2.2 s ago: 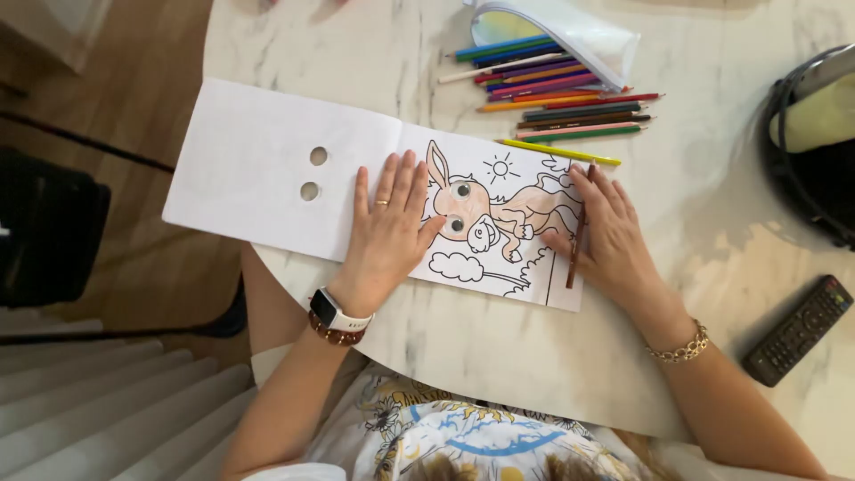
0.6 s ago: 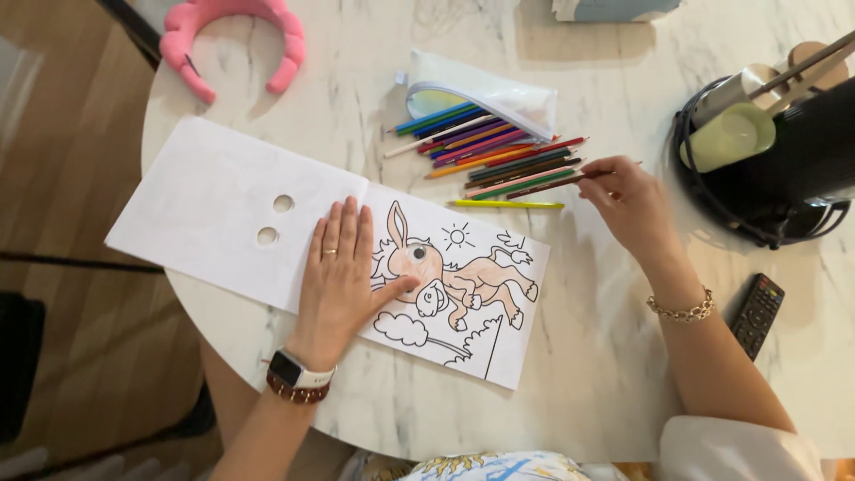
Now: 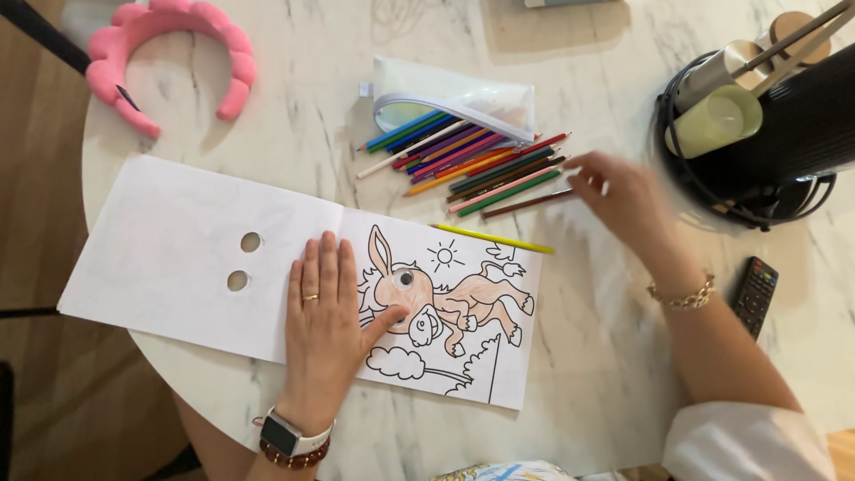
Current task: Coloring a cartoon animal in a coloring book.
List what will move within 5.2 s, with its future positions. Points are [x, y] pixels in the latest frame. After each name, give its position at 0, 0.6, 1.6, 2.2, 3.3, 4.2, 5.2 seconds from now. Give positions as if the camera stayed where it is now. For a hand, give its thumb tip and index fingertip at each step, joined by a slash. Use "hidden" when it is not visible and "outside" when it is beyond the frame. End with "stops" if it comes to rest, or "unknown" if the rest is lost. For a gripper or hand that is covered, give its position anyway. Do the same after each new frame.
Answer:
coloring book: [314, 283] [313, 305] stops
dark brown colored pencil: [506, 179] [502, 182] [426, 250] [458, 274] [460, 306] [438, 310] [422, 337]
left hand: [407, 310]/[340, 241] [408, 310]/[340, 243] [441, 255]/[469, 258] [417, 279]/[453, 266] [390, 383]/[331, 300] stops
right hand: [572, 181]/[568, 167] [559, 164]/[559, 158] [470, 317]/[464, 322] [464, 301]/[458, 325] [444, 303]/[428, 295] [431, 307]/[418, 302] [418, 320]/[404, 317]

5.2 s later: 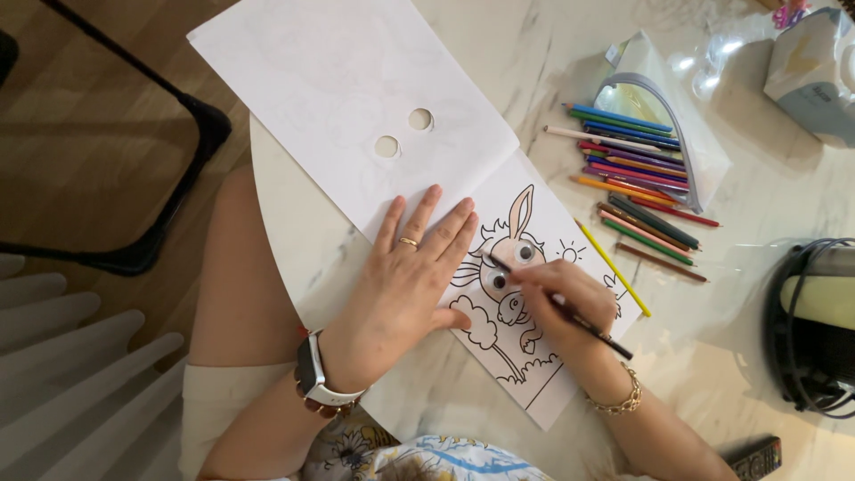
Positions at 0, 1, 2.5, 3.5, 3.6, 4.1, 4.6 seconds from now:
dark brown colored pencil: [558, 306] [564, 304] [579, 250] [580, 251] [582, 251] [582, 251] [589, 249]
right hand: [526, 282]/[520, 272] [530, 284]/[522, 276] [536, 259]/[528, 255] stops

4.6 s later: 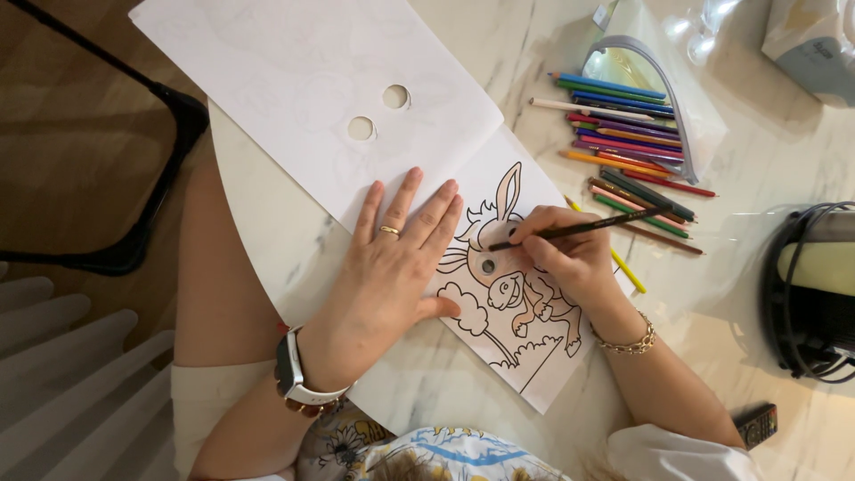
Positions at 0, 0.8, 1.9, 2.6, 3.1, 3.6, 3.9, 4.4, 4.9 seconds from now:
dark brown colored pencil: [578, 227] [581, 228] [574, 255] [576, 253] [572, 263] [576, 256] [571, 260] [564, 273] [561, 278]
right hand: [529, 241]/[520, 240] [529, 240]/[523, 240] [510, 251]/[507, 243] [511, 246]/[507, 237] [512, 247]/[508, 241] [510, 250]/[505, 246] [508, 247]/[504, 241] [505, 253]/[502, 247] [499, 259]/[499, 252]

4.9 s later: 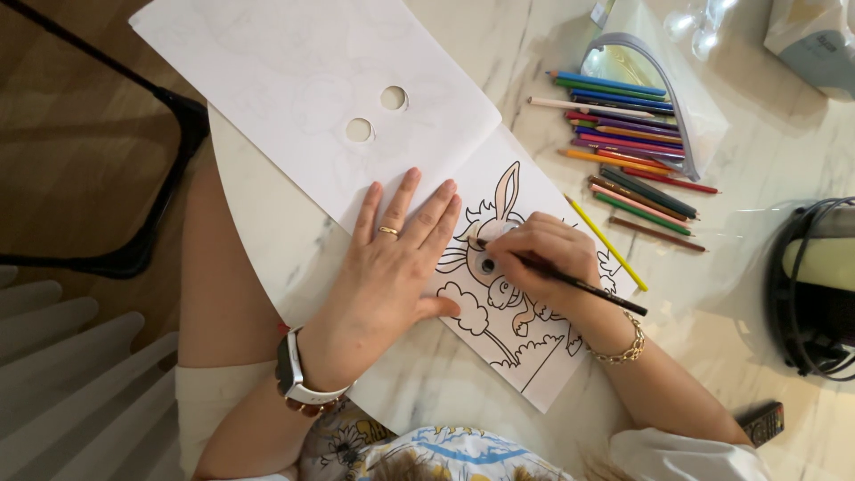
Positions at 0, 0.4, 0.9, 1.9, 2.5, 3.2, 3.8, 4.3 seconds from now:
dark brown colored pencil: [562, 277] [556, 280] [552, 275] [575, 255] [566, 265] [571, 260] [566, 252] [562, 260]
right hand: [501, 258]/[500, 252] [495, 263]/[490, 251] [493, 261]/[491, 249] [513, 241]/[508, 233] [502, 242]/[502, 235] [508, 236]/[506, 229] [506, 233]/[501, 227] [498, 237]/[498, 230]

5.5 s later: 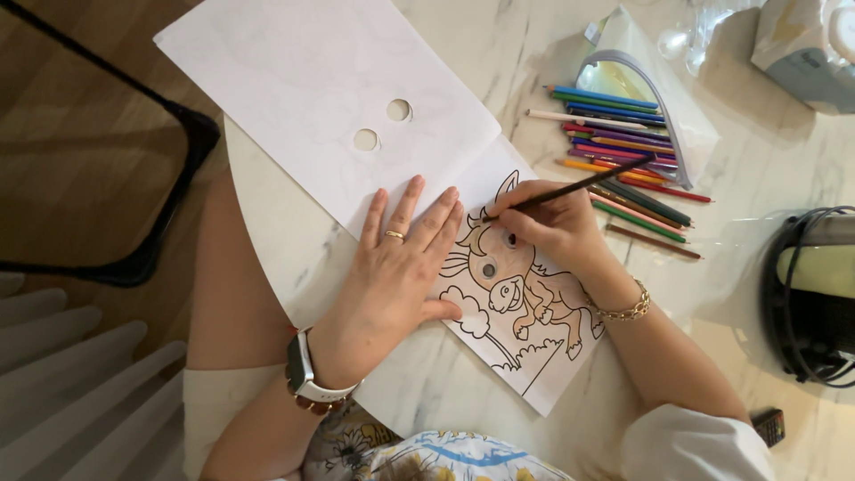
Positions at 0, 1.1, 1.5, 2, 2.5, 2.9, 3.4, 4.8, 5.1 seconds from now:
dark brown colored pencil: [568, 188] [568, 192] [570, 189] [565, 189] [565, 191] [564, 188] [557, 189] [552, 188] [551, 184]
right hand: [506, 217]/[498, 208] [507, 215]/[499, 209] [508, 211]/[500, 205] [504, 216]/[496, 210] [504, 212]/[498, 206] [505, 212]/[498, 208] [497, 214]/[492, 208] [491, 207]/[486, 203] [491, 208]/[486, 204]

